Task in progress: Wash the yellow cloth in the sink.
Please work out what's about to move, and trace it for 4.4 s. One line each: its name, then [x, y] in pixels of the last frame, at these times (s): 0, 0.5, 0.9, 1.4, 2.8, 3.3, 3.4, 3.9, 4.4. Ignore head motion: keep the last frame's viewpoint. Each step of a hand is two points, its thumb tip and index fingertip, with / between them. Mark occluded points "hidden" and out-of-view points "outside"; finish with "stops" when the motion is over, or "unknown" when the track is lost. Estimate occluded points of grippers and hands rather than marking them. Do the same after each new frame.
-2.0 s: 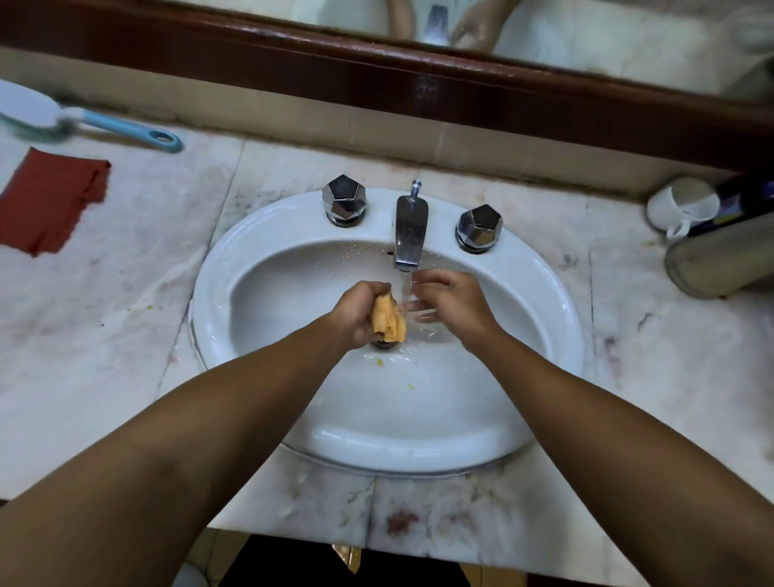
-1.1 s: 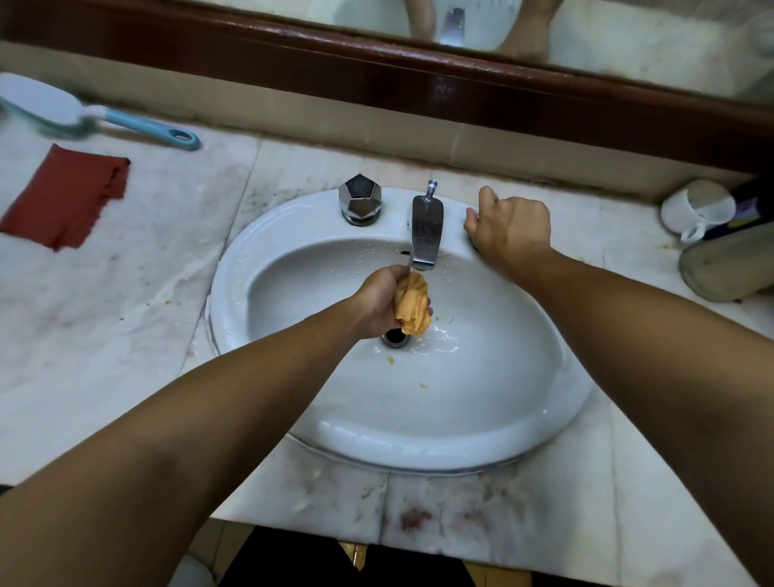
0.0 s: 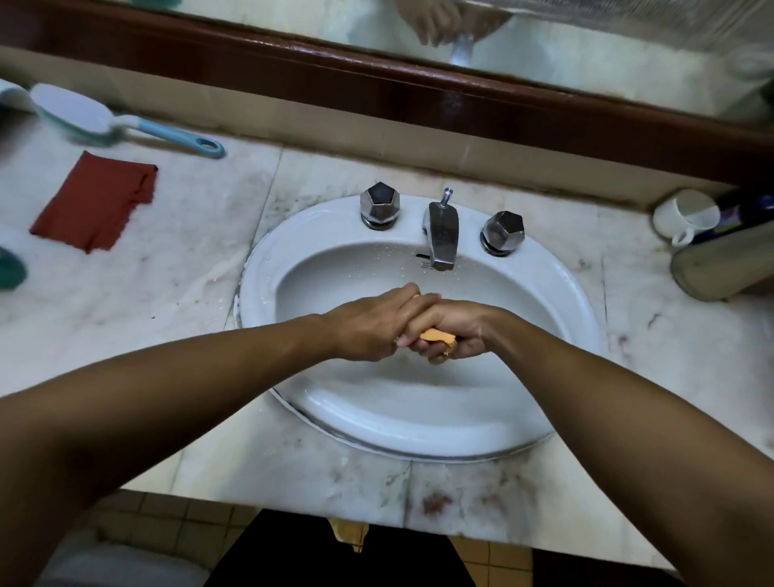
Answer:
yellow cloth: [437, 339] [425, 323] [417, 313] [408, 316] [404, 299] [390, 300] [388, 301] [348, 349] outside
left hand: [406, 337]/[437, 298] [395, 335]/[383, 339] [404, 308]/[400, 296] [410, 306]/[401, 311] [393, 302]/[393, 290] [352, 303]/[367, 275] [350, 310]/[359, 267] [341, 343]/[349, 289] outside
right hand: [399, 348]/[410, 342] [404, 324]/[406, 324] [398, 326]/[422, 311] [425, 300]/[421, 315] [441, 286]/[426, 286] [416, 292]/[402, 289] [410, 280]/[390, 283] [353, 316]/[323, 331] outside

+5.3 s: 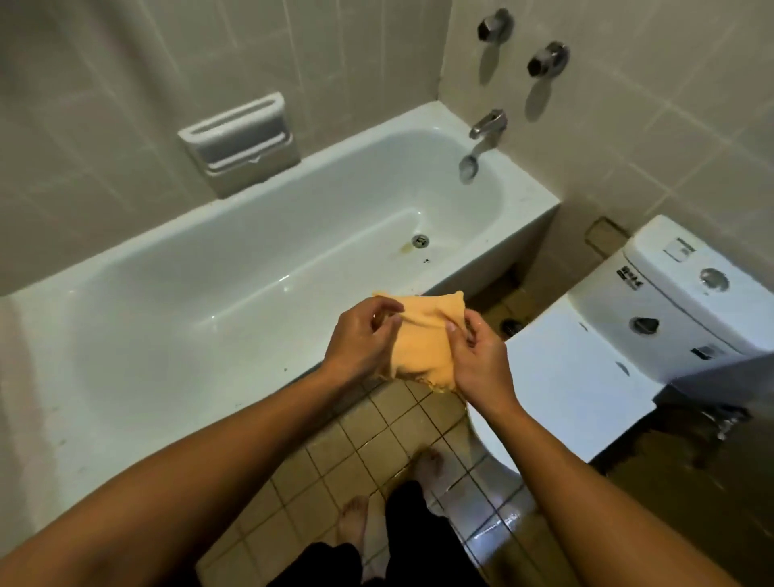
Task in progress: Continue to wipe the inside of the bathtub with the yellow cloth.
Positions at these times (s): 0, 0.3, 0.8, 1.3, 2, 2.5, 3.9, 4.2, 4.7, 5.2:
yellow cloth: [422, 339] [417, 266] [406, 182] [406, 162] [413, 174] [404, 169] [430, 187] [423, 200] [407, 210] [389, 224]
left hand: [399, 314]/[403, 309] [393, 247]/[395, 240] [396, 166]/[400, 147] [394, 148]/[401, 135] [402, 163]/[403, 151] [402, 151]/[403, 130] [399, 191]/[394, 174] [384, 194]/[382, 180] [375, 233]/[365, 217] [377, 234]/[366, 218]
right hand: [449, 319]/[448, 307] [440, 243]/[437, 237] [409, 167]/[395, 177] [411, 147]/[407, 158] [415, 167]/[412, 173] [390, 175]/[397, 163] [428, 200]/[421, 190] [418, 213]/[413, 203] [394, 213]/[399, 204] [381, 235]/[376, 225]

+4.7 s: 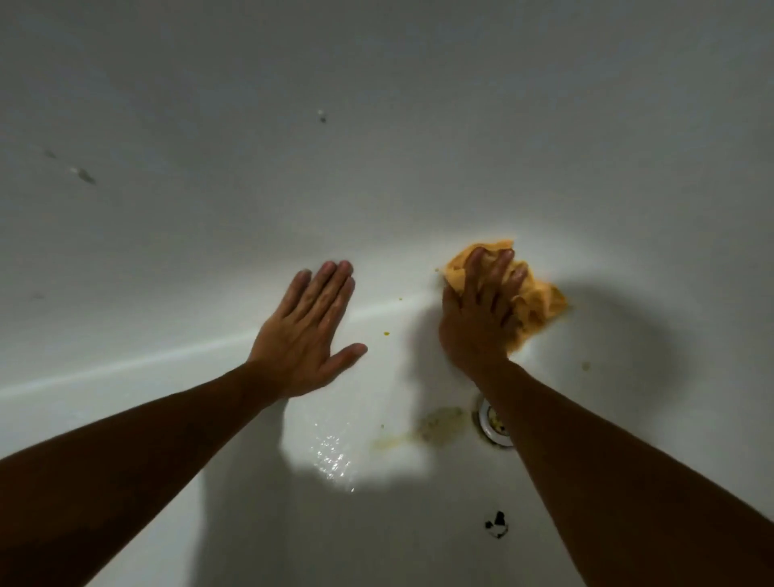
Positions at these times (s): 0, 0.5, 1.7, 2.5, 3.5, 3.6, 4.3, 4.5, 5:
yellow cloth: [503, 290] [424, 319] [498, 350] [408, 454] [569, 470] [577, 433] [628, 512] [619, 545] outside
left hand: [361, 338]/[345, 274] [363, 348]/[349, 278] [359, 342]/[352, 282] [373, 369]/[368, 319] [445, 451]/[430, 388] [444, 451]/[430, 388] [434, 446]/[428, 391] [426, 464]/[425, 411] outside/[347, 537]
right hand: [456, 285]/[482, 258] [379, 350]/[380, 306] [443, 361]/[456, 319] [376, 513]/[359, 460] [568, 541]/[531, 486] [567, 496]/[532, 446] [578, 563]/[562, 493] outside/[579, 544] outside/[517, 552]

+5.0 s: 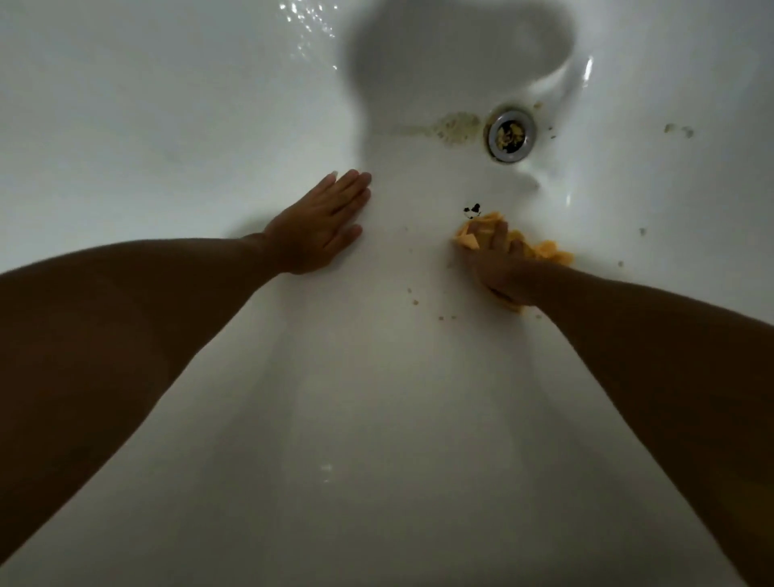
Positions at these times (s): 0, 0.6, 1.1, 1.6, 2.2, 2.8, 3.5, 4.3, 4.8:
yellow cloth: [508, 251] [425, 283] [477, 290] [436, 285] [526, 319] [578, 283] [567, 345] [609, 281] [623, 259]
left hand: [359, 226]/[364, 190] [370, 234]/[365, 201] [406, 282]/[403, 231] [384, 249]/[397, 230] [436, 250]/[438, 225] [452, 250]/[450, 224] [445, 292]/[451, 270] [457, 278]/[454, 251] [462, 275]/[458, 251]
right hand: [464, 249]/[481, 229] [383, 315]/[382, 287] [437, 320]/[432, 288] [413, 309]/[408, 294] [495, 342]/[485, 314] [527, 288]/[548, 289] [529, 369]/[511, 330] [574, 306]/[590, 294] [587, 297]/[582, 269]

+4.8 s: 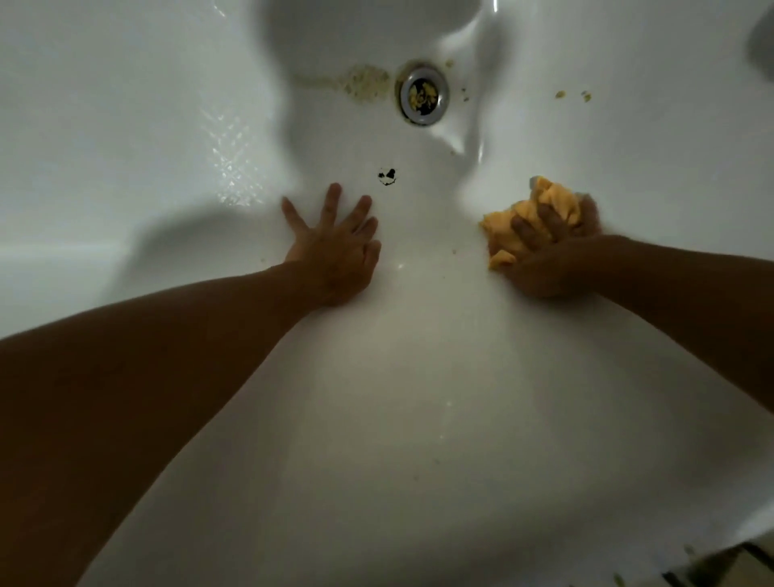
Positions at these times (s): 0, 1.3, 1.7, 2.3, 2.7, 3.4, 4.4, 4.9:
yellow cloth: [532, 223] [461, 60] [505, 60] outside outside [468, 111] outside [365, 79]
left hand: [377, 243]/[375, 218] [338, 151]/[356, 128] [337, 145]/[358, 120] [339, 140]/[358, 117] [339, 138]/[357, 113] [339, 137]/[356, 114] [340, 125]/[338, 97] [338, 122]/[333, 92]
right hand: [500, 262]/[497, 235] [424, 107]/[429, 65] [484, 119]/[488, 76] [478, 19]/outside [375, 58]/[374, 0] [452, 152]/[458, 110] [435, 58]/[431, 5] [349, 131]/[346, 83]

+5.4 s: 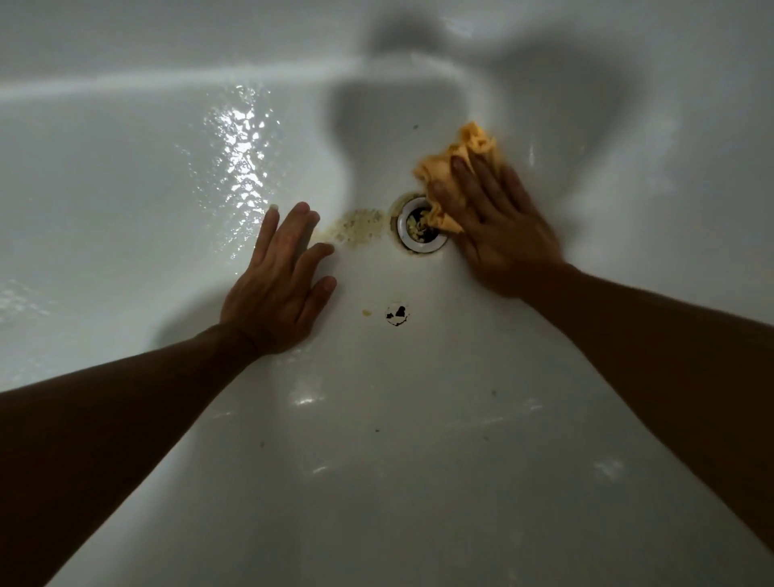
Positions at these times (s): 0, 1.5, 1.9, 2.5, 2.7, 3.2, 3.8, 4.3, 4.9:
yellow cloth: [457, 173] [389, 278] [422, 320] [467, 66] [493, 151] [483, 295] [461, 389] [350, 415] [266, 436]
left hand: [328, 270]/[321, 247] [331, 266]/[323, 218] [328, 265]/[322, 218] [329, 259]/[322, 209] [327, 256]/[321, 208] [327, 261]/[323, 215] [369, 387]/[415, 365] [248, 383]/[298, 352] [240, 433]/[242, 415]
right hand: [454, 223]/[443, 176] [371, 325]/[365, 277] [458, 349]/[416, 329] [495, 127]/[467, 78] [530, 204]/[493, 159] [503, 338]/[476, 290] [472, 423]/[448, 387] [341, 434]/[310, 394] [294, 442]/[283, 435]

